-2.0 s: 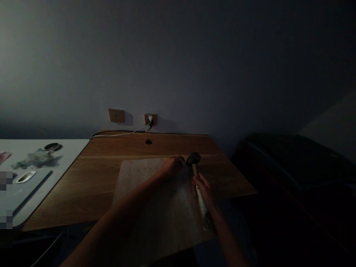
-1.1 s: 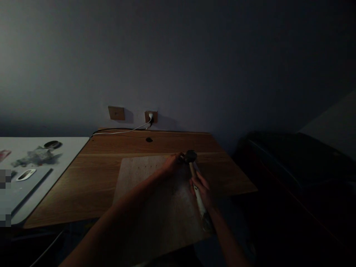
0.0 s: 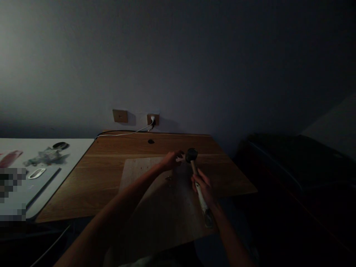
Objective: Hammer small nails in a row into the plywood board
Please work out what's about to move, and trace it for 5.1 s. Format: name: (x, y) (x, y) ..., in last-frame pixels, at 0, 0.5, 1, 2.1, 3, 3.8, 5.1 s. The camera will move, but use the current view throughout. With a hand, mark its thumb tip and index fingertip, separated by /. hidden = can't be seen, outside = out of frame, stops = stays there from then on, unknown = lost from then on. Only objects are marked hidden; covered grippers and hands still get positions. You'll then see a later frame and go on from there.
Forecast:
rubber mallet with pale handle: (197, 184) (200, 187) (201, 189) (200, 188) (188, 185) (193, 196) (192, 195)
left hand: (178, 163)/(183, 155) (172, 169)/(173, 168) (174, 163)/(179, 164) (174, 165)/(179, 164) (175, 165)/(178, 157) (162, 166)/(165, 163) (167, 167)/(171, 165)
right hand: (192, 174)/(190, 173) (194, 177)/(194, 179) (195, 179)/(195, 177) (193, 178)/(194, 181) (181, 176)/(182, 178) (184, 188)/(184, 180) (184, 188)/(183, 184)

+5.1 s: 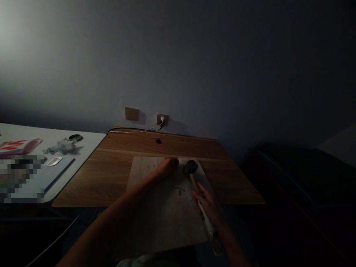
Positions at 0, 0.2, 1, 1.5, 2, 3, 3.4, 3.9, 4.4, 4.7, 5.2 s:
rubber mallet with pale handle: (199, 197) (195, 190) (194, 193) (197, 199) (198, 200) (186, 187) (186, 188) (196, 200) (196, 200) (194, 199) (183, 188)
left hand: (173, 167)/(178, 165) (174, 167)/(179, 161) (171, 172)/(176, 168) (170, 174)/(173, 177) (169, 165)/(172, 164) (170, 166)/(172, 158) (169, 166)/(172, 158) (173, 182)/(181, 183) (161, 165)/(166, 165) (160, 166)/(166, 165) (162, 166)/(167, 159)
right hand: (191, 189)/(189, 185) (187, 181)/(185, 180) (186, 184)/(185, 177) (189, 191)/(188, 181) (190, 193)/(188, 183) (177, 179)/(176, 171) (178, 180)/(177, 172) (189, 193)/(188, 182) (189, 193)/(187, 184) (186, 192)/(185, 183) (174, 180)/(173, 172)

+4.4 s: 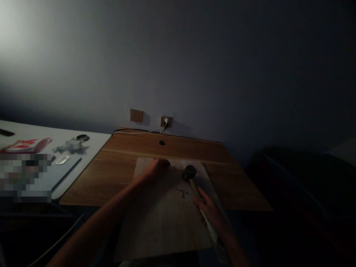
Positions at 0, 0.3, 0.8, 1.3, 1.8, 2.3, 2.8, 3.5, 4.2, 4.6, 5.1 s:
rubber mallet with pale handle: (200, 203) (198, 202) (186, 191) (184, 190) (188, 192) (200, 203) (199, 202) (179, 187) (181, 190) (201, 203) (201, 204)
left hand: (164, 167)/(169, 166) (164, 167)/(169, 167) (165, 167)/(171, 161) (166, 168)/(170, 159) (166, 169)/(170, 160) (178, 189)/(181, 191) (159, 167)/(165, 167) (160, 168)/(165, 158) (160, 168)/(164, 157) (179, 191)/(183, 189) (172, 181)/(177, 180)
right hand: (193, 196)/(191, 186) (190, 195)/(189, 185) (178, 182)/(177, 174) (175, 182)/(174, 174) (180, 184)/(179, 176) (192, 195)/(191, 185) (191, 195)/(189, 184) (171, 180)/(169, 171) (173, 183)/(172, 173) (193, 195)/(192, 184) (193, 196)/(191, 185)

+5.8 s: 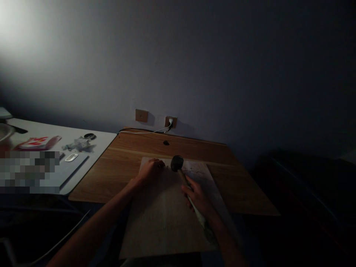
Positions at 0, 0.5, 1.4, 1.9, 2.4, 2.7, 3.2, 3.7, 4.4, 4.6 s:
rubber mallet with pale handle: (190, 194) (178, 188) (191, 195) (204, 204) (199, 204) (197, 205) (196, 205) (197, 204) (178, 190) (174, 188)
left hand: (159, 168)/(164, 167) (159, 168)/(163, 157) (161, 170)/(165, 161) (190, 202)/(189, 203) (154, 167)/(158, 166) (153, 167)/(157, 166) (152, 168)/(157, 166) (154, 167)/(158, 167) (154, 168)/(159, 163) (155, 168)/(158, 159)
right hand: (180, 185)/(177, 177) (169, 180)/(167, 172) (181, 185)/(179, 175) (196, 195)/(194, 185) (192, 197)/(190, 186) (191, 198)/(190, 186) (190, 197)/(189, 186) (190, 197)/(190, 187) (169, 181)/(166, 174) (164, 180)/(162, 172)

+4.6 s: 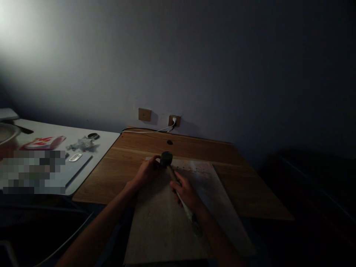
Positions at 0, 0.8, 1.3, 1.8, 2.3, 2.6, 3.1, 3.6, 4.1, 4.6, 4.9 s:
rubber mallet with pale handle: (179, 188) (190, 198) (203, 212) (195, 206) (255, 197) (255, 197) (255, 197) (255, 197) (255, 197) (255, 197) (186, 205)
plywood board: (180, 206) (180, 206) (180, 206) (180, 206) (179, 206) (207, 199) (238, 193) (235, 193) (201, 196) (174, 202) (174, 202)
left hand: (158, 169)/(162, 159) (157, 169)/(162, 160) (157, 169)/(162, 162) (157, 169)/(159, 163) (146, 209)/(153, 196) (176, 207)/(181, 194) (220, 208)/(217, 191) (225, 212)/(225, 199) (172, 200)/(181, 189) (139, 202)/(147, 191) (151, 188)/(155, 179)
right hand: (169, 181)/(166, 173) (183, 189)/(181, 184) (203, 206)/(204, 199) (193, 209)/(193, 200) (218, 215)/(216, 205) (242, 209)/(237, 203) (277, 206)/(273, 200) (282, 207)/(277, 208) (252, 214)/(248, 209) (219, 210)/(216, 200) (184, 206)/(183, 200)

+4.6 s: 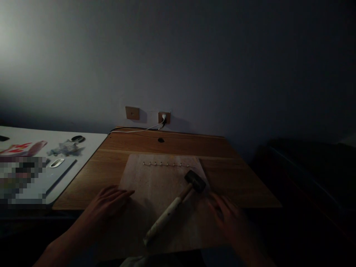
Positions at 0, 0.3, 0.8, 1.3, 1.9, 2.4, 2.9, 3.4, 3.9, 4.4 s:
rubber mallet with pale handle: (177, 201) (177, 202) (196, 204) stops
small nail: (188, 165) (188, 165) (188, 165) (186, 165) (189, 150) hidden hidden hidden hidden hidden
small nail: (180, 165) (180, 165) (180, 165) (180, 165) (180, 165) (179, 164) (186, 151) hidden hidden hidden
small nail: (174, 165) (174, 165) (174, 165) (174, 165) (174, 165) (174, 165) (174, 165) (174, 163) (172, 155) hidden
small nail: (155, 164) (155, 164) (155, 164) (155, 164) (155, 164) (155, 164) (155, 164) (156, 162) (156, 155) hidden
small nail: (150, 164) (150, 164) (150, 164) (150, 164) (150, 164) (150, 162) (147, 154) hidden hidden hidden
small nail: (144, 163) (144, 163) (144, 163) (145, 161) (145, 155) hidden hidden hidden hidden hidden
left hand: (126, 204)/(135, 192) (139, 189)/(144, 179) (140, 178)/(145, 168) (144, 163)/(150, 163) (144, 155)/(145, 157) (148, 163)/(151, 163) (147, 152)/(147, 156) (155, 165)/(157, 164) (156, 156)/(153, 160) (160, 163)/(160, 163)
right hand: (208, 205)/(205, 195) (173, 204)/(172, 198) (193, 188)/(191, 187) (186, 163)/(187, 165) (189, 147)/(186, 152) (180, 164)/(180, 165) (189, 148)/(186, 155) (174, 164)/(174, 165) (171, 154)/(172, 161) (168, 161)/(166, 161)

